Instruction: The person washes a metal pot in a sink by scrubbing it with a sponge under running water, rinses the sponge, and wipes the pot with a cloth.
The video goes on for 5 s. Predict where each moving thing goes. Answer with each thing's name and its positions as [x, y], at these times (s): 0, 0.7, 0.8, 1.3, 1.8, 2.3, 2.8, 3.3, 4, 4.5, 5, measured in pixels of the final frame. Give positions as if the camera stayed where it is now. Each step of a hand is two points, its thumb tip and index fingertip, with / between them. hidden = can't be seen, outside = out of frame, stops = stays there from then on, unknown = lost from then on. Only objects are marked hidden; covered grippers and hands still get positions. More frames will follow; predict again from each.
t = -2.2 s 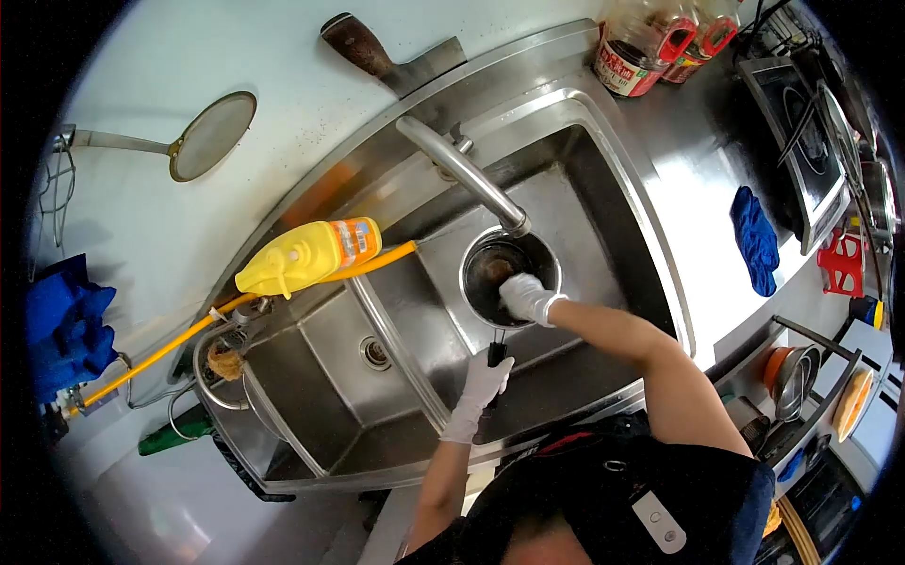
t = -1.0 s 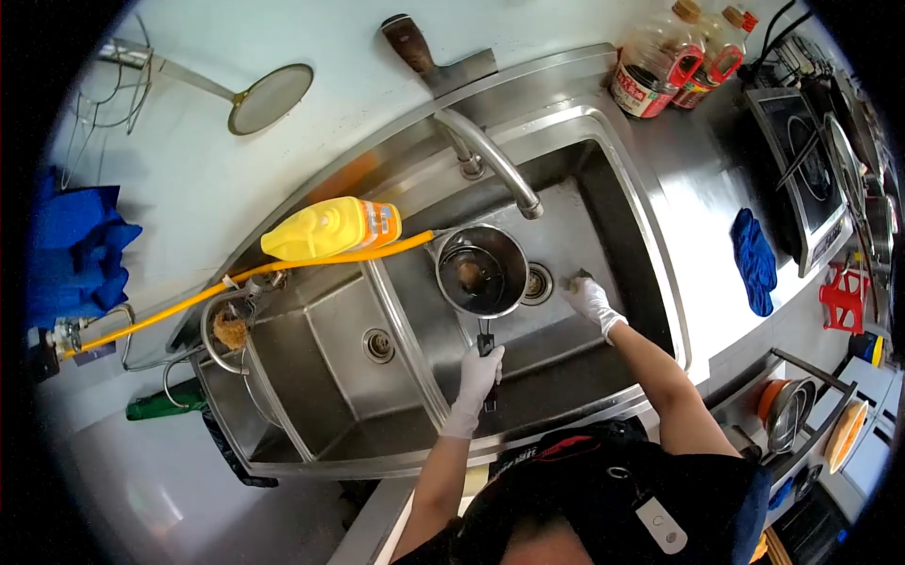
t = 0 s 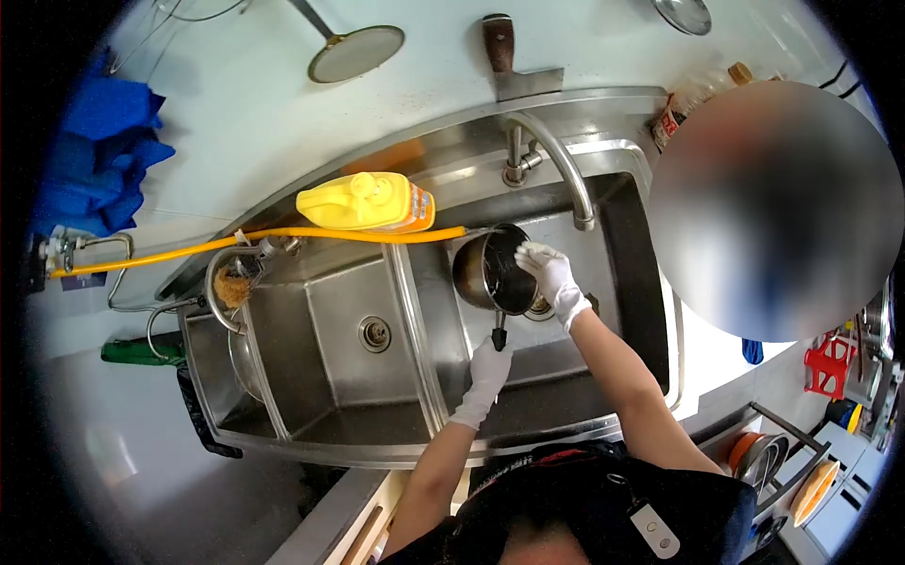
scorched steel saucepan with black handle: [495, 270] [488, 306] [496, 295] [521, 319] [549, 278] [561, 286] [520, 317] [545, 289] [575, 248] [576, 255] [559, 311]
curved steel faucet with lever: [549, 147] [549, 147] [549, 147] [549, 147] [549, 147] [549, 147] [549, 147] [536, 157] [539, 170] stops
left hand: [510, 344]/[501, 347] [516, 349]/[516, 364] [518, 339]/[520, 360] [133, 332]/[130, 328] [93, 260]/[79, 241] [213, 347]/[212, 330] [526, 354]/[530, 362] [535, 284]/[542, 288] [563, 244]/[568, 240] [574, 313]/[572, 323] [550, 395]/[536, 392]
right hand: [531, 251]/[523, 247] [523, 294]/[526, 293] [530, 320]/[528, 331] [523, 308]/[523, 310] [527, 333]/[532, 333] [537, 336]/[539, 336] [525, 313]/[531, 320] [540, 159]/[531, 151] [568, 240]/[563, 245] [582, 248]/[578, 258] [543, 362]/[545, 367]

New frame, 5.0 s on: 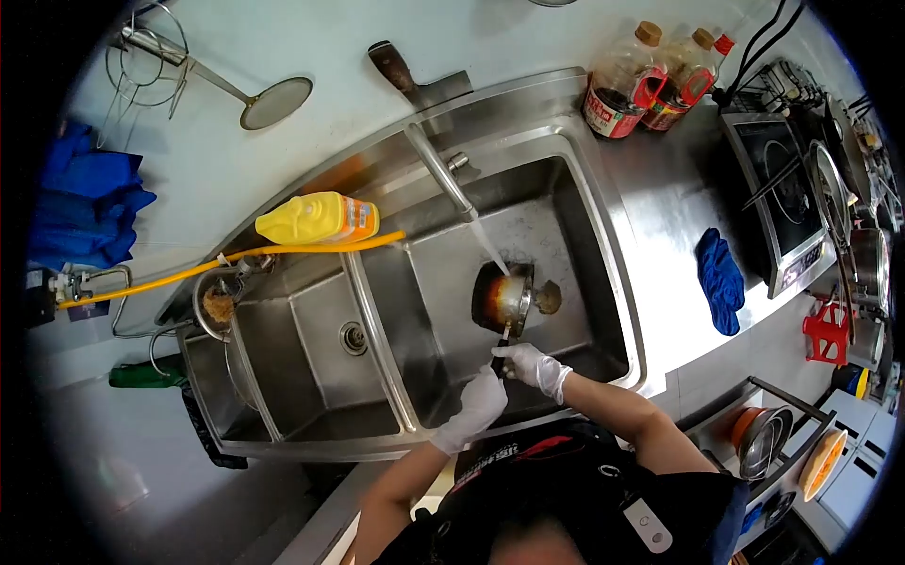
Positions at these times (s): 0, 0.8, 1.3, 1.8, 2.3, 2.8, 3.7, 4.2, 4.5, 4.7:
scorched steel saucepan with black handle: [503, 298] [509, 271] [496, 311] [507, 254] [537, 265] [542, 272] [478, 270] [447, 293] [429, 311] [408, 324]
left hand: [501, 380]/[488, 378] [482, 334]/[481, 342] [469, 402]/[458, 390] [472, 363]/[471, 355] [486, 365]/[489, 356] [487, 379]/[487, 366] [447, 370]/[438, 360] [406, 397]/[400, 395] [378, 416]/[374, 407] [373, 428]/[366, 418]
right hand: [492, 348]/[496, 353] [541, 301]/[536, 310] [478, 235]/[474, 248] [496, 161]/[500, 147] [476, 168]/[462, 158] [454, 156]/[455, 151] [547, 284]/[542, 291] [487, 296]/[483, 294] [500, 301]/[500, 299] [539, 299]/[544, 293]

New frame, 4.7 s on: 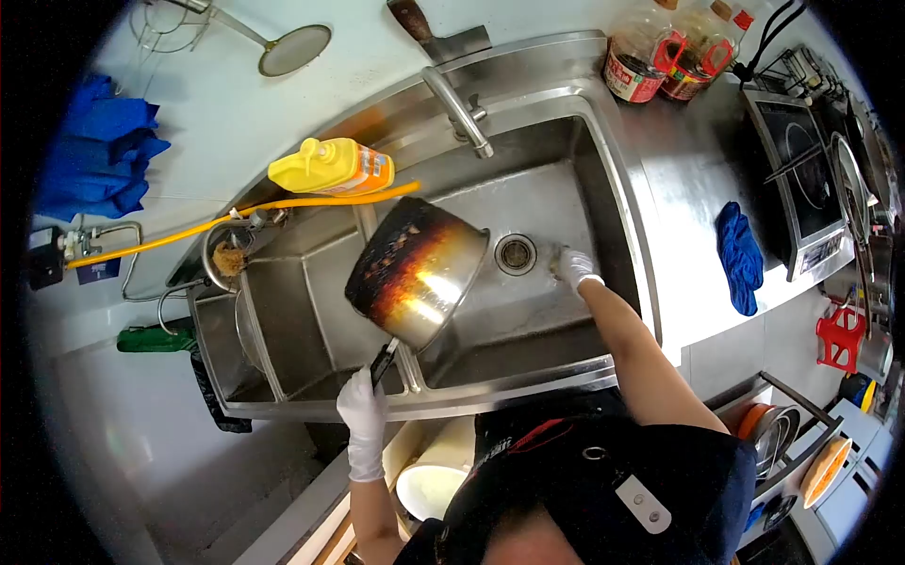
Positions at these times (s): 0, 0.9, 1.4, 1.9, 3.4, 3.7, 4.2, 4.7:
scorched steel saucepan with black handle: [417, 273] [329, 340] [297, 359] [277, 369] [282, 321] [342, 307] [443, 293] [486, 283]
brownish scouring sponge: [561, 260] [463, 208] [443, 233] [214, 332] hidden hidden hidden hidden
blue cloth: [738, 257] [738, 257] [738, 257] [738, 257] [738, 257] [738, 257] [730, 250] [686, 306]
left hand: [375, 381]/[367, 368] [366, 427]/[352, 426] [336, 436]/[323, 433] [318, 441]/[306, 438] [287, 413]/[273, 403] [326, 411]/[315, 402] [440, 415]/[426, 408] [503, 415]/[492, 407]
right hand: [554, 263]/[560, 257] [465, 195]/[461, 201] [457, 233]/[452, 234] [238, 312]/[218, 305] [484, 322]/[501, 306] [697, 264]/[702, 258] [744, 248]/[745, 243] [722, 306]/[700, 290]

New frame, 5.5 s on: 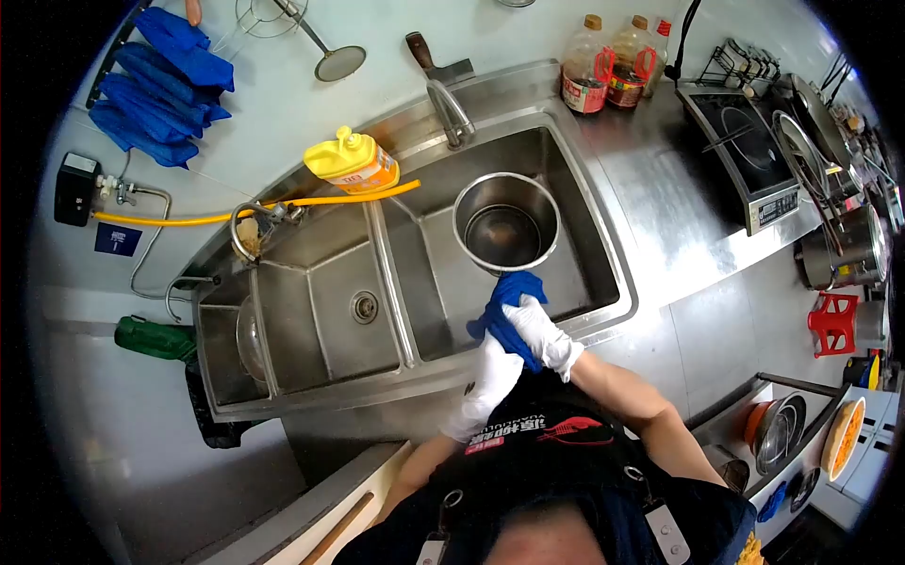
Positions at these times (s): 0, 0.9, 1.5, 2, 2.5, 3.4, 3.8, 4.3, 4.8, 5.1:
scorched steel saucepan with black handle: [506, 222] [488, 217] [468, 236] [497, 236] [524, 278] [488, 263] [474, 249] [461, 252] [436, 238] [463, 229]
blue cloth: [509, 314] [526, 307] [564, 306] [540, 292] [531, 226] [618, 193] [610, 241] [617, 269] [614, 273] [643, 277]
left hand: [524, 342]/[507, 316] [507, 254]/[531, 254] [513, 281]/[519, 281] [521, 308]/[521, 308] [483, 339]/[475, 345] [465, 323]/[461, 333] [438, 316]/[434, 313] [405, 314]/[406, 313] [414, 311]/[407, 304] [447, 297]/[445, 302]
right hand: [498, 307]/[496, 307] [514, 308]/[518, 299] [576, 276]/[563, 276] [543, 257]/[538, 252] [553, 230]/[543, 221] [635, 172]/[629, 171] [635, 219]/[631, 222] [638, 250]/[631, 249] [637, 255]/[628, 255] [674, 257]/[660, 253]

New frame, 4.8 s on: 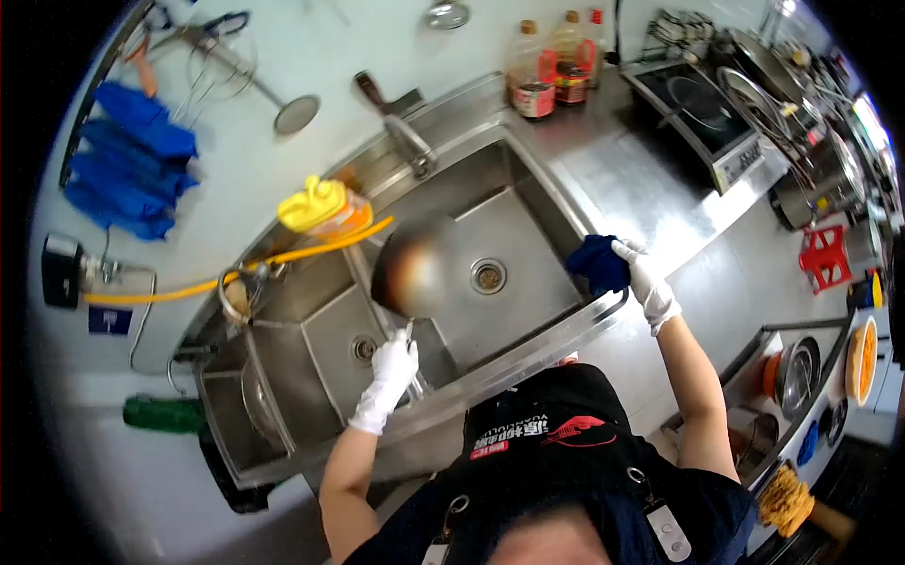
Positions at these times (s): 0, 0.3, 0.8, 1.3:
scorched steel saucepan with black handle: [420, 268] [444, 254] [610, 170] [643, 175]
blue cloth: [598, 264] [628, 261] [693, 209] [678, 208]
left hand: [413, 344]/[405, 338] [442, 323]/[441, 327] [601, 236]/[599, 243] [637, 231]/[632, 235]
right hand: [615, 241]/[607, 244] [652, 234]/[638, 235] [710, 190]/[697, 190] [683, 234]/[689, 213]

